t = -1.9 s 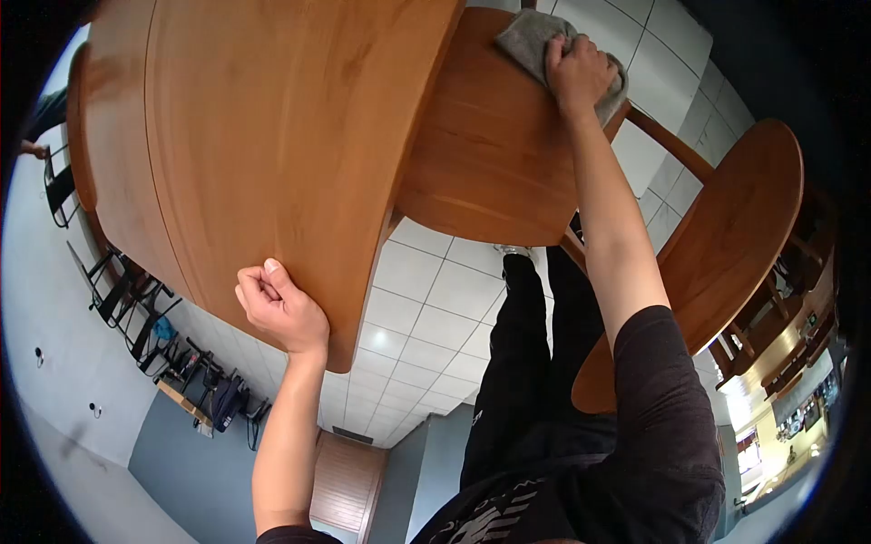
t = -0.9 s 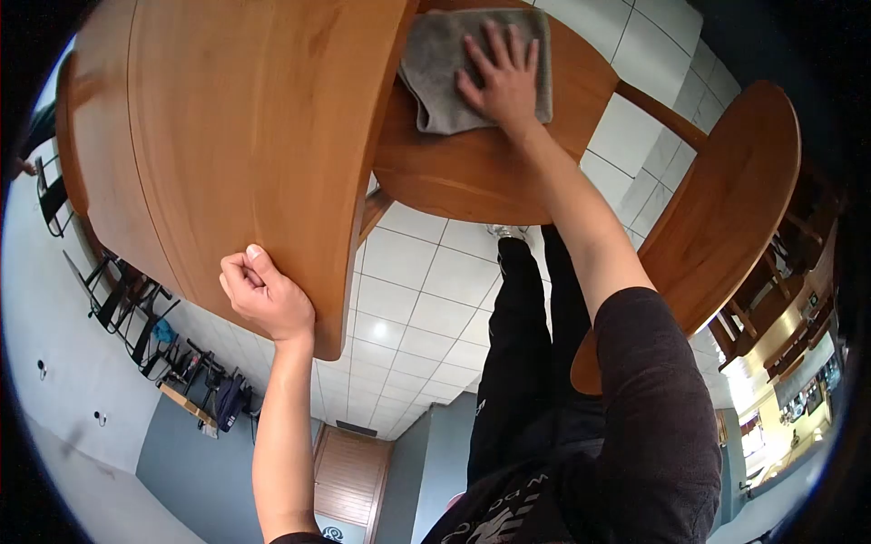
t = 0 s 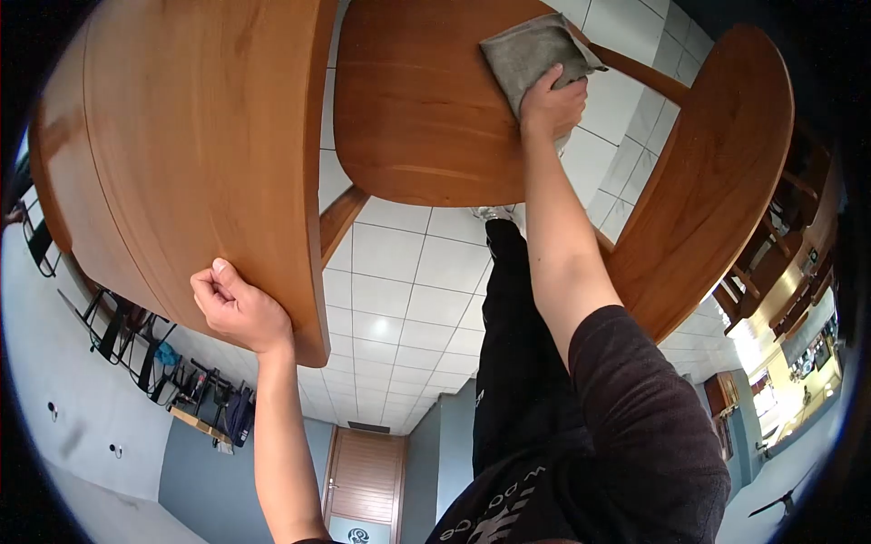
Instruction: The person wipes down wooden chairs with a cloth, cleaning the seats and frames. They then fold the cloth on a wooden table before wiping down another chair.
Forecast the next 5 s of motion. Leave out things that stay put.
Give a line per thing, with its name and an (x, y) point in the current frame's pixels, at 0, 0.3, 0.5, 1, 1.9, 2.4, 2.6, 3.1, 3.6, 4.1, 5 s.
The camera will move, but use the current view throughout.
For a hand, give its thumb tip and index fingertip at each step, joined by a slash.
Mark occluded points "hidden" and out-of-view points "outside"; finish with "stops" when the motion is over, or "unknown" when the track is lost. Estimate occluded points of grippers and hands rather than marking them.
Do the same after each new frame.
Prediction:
grey cleaning cloth: (539, 65) (492, 118) (475, 81) (496, 14) (389, 155) (472, 174) (404, 177) (508, 146) (418, 155) (401, 51) (408, 30)
right hand: (548, 66)/(571, 80) (496, 115)/(542, 108) (466, 82)/(493, 47) (500, 2)/outside (355, 195)/(341, 173) (453, 206)/(481, 155) (375, 207)/(387, 168) (514, 155)/(541, 138) (411, 172)/(392, 130) (334, 53)/(345, 5) (398, 14)/outside

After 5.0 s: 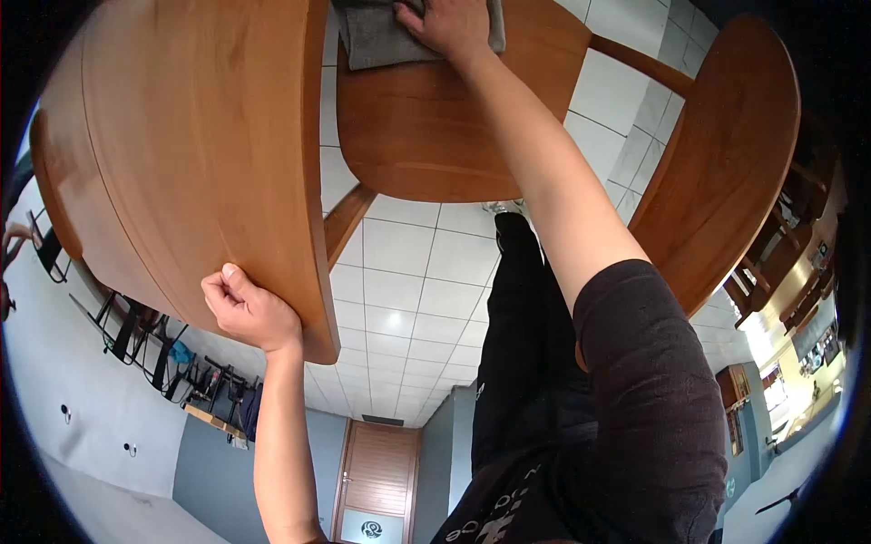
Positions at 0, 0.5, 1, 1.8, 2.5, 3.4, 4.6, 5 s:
grey cleaning cloth: (408, 27) (458, 112) (520, 70) (506, 51) (514, 26) (398, 176) (524, 109) (545, 75)
left hand: (226, 264)/(241, 276) (231, 259)/(245, 279) (226, 259)/(239, 274) (246, 201)/(246, 226) (243, 28)/(222, 77) (242, 24)/(218, 54) (236, 26)/(216, 60) (234, 29)/(213, 65)
right hand: (398, 12)/outside (458, 127)/(430, 92) (513, 69)/(556, 53) (497, 43)/(523, 11) (502, 22)/outside (380, 218)/(361, 195) (546, 109)/(569, 125) (571, 71)/(576, 91)

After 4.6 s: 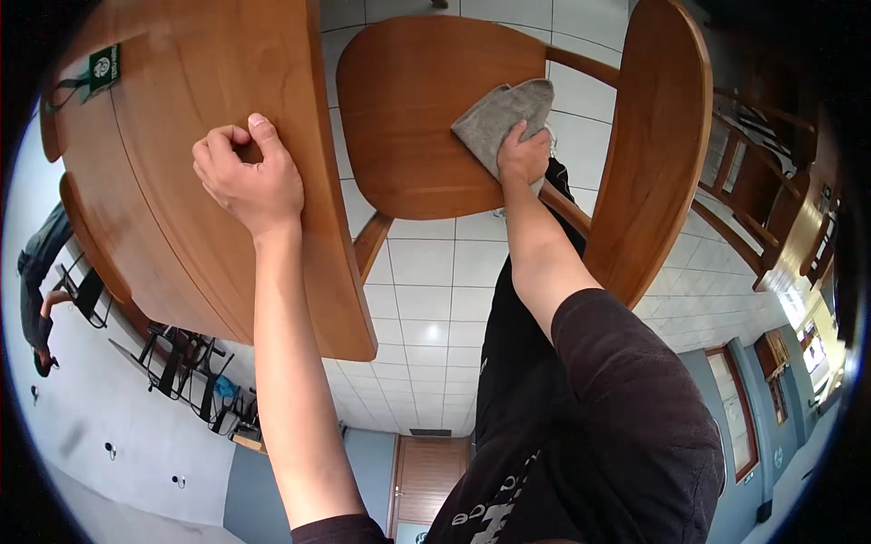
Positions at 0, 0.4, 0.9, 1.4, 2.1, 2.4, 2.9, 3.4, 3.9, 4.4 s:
grey cleaning cloth: (504, 122) (515, 89) (460, 78) (403, 40) (439, 185) (500, 185) (510, 108) (421, 200) (630, 302) (679, 415)
right hand: (522, 119)/(546, 128) (536, 81)/(547, 96) (449, 85)/(465, 43) (368, 44)/(390, 6) (439, 217)/(411, 189) (498, 202)/(499, 162) (489, 93)/(546, 89) (425, 204)/(427, 180) (682, 270)/(619, 250) (689, 418)/(694, 377)

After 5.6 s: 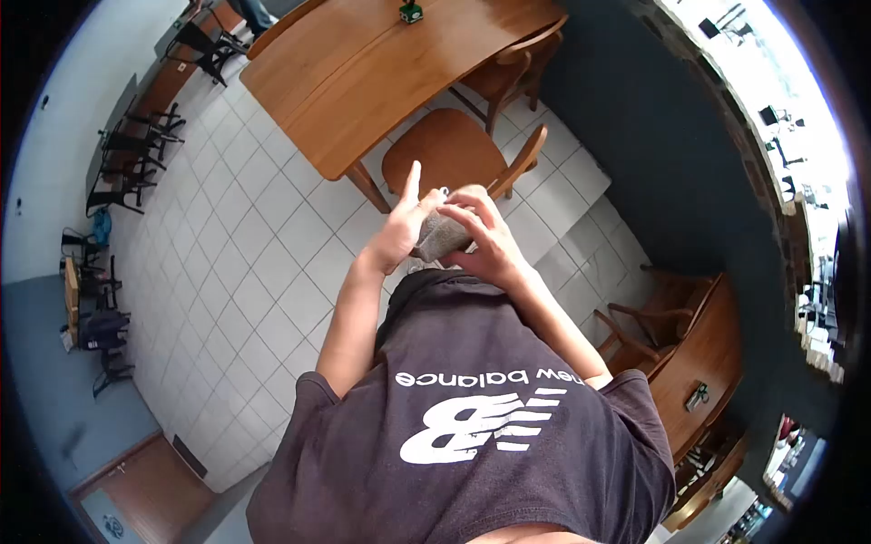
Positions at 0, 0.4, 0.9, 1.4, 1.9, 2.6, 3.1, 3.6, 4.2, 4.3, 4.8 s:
grey cleaning cloth: (444, 231) (419, 237) (418, 227) (354, 132) (344, 100) (356, 130) (352, 117) (364, 128) (371, 135) (372, 142) (367, 121)
left hand: (425, 187)/(427, 173) (376, 238)/(352, 196) (338, 228)/(332, 224) (287, 139)/(280, 132) (293, 134)/(285, 130) (300, 136)/(300, 141) (298, 112)/(300, 115) (324, 102)/(311, 100) (321, 136)/(319, 143) (320, 140)/(319, 146) (335, 143)/(336, 151)
right hand: (448, 252)/(442, 212) (473, 223)/(484, 213) (478, 183)/(492, 189) (415, 93)/(424, 83) (394, 114)/(403, 96) (394, 116)/(409, 110) (401, 103)/(408, 105) (423, 128)/(443, 128) (425, 144)/(425, 150) (425, 151)/(425, 156) (397, 87)/(407, 96)

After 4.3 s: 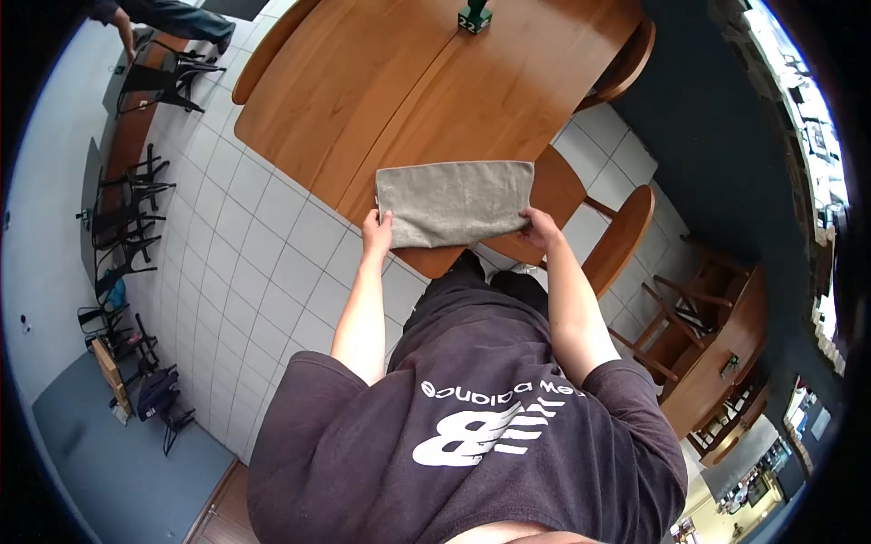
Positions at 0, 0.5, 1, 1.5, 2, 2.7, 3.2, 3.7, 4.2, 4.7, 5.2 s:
grey cleaning cloth: (455, 203) (461, 197) (442, 198) (442, 199) (437, 206) (432, 217) (462, 210) (616, 282) (631, 310) (637, 302) (604, 229)
left hand: (389, 210)/(386, 214) (411, 213)/(411, 219) (407, 215)/(397, 219) (414, 221)/(408, 224) (414, 243)/(408, 241) (408, 250)/(402, 257) (475, 201)/(463, 185) (626, 262)/(619, 235) (632, 349)/(634, 334) (623, 225)/(604, 228) (627, 227)/(613, 224)
right hand: (519, 208)/(517, 211) (512, 169)/(528, 185) (450, 241)/(457, 237) (500, 230)/(507, 231) (501, 237)/(507, 236) (517, 248)/(521, 248) (521, 238)/(514, 240) (627, 273)/(614, 249) (651, 345)/(631, 319) (659, 302)/(637, 289) (610, 208)/(597, 209)

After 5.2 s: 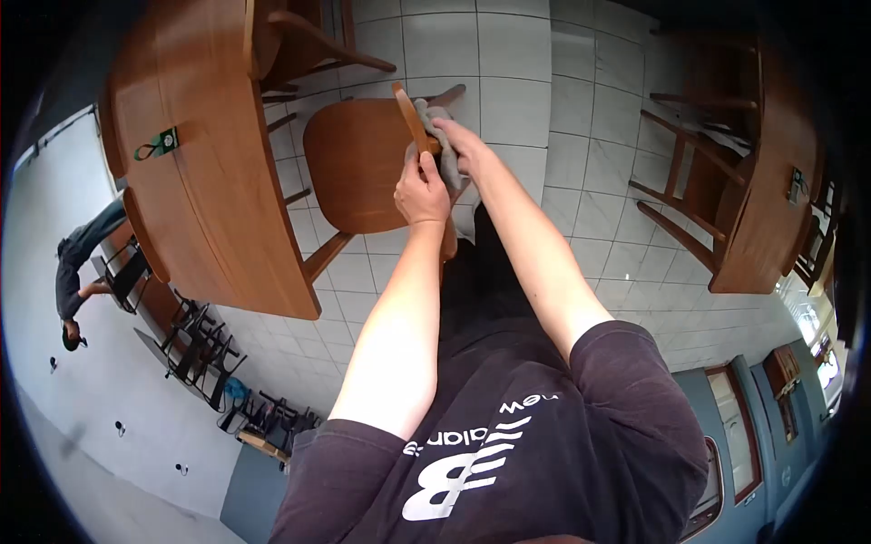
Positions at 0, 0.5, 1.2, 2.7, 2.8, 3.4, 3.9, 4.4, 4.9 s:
grey cleaning cloth: (444, 147) (441, 127) (438, 117) (444, 138) (445, 137) (444, 131) (435, 109) (435, 118) (481, 244)
right hand: (429, 119)/(418, 131) (417, 130)/(422, 134) (434, 112)/(423, 117) (438, 122)/(454, 117) (441, 121)/(455, 117) (448, 126)/(452, 119) (432, 105)/(425, 111) (418, 118)/(420, 125) (486, 243)/(474, 230)

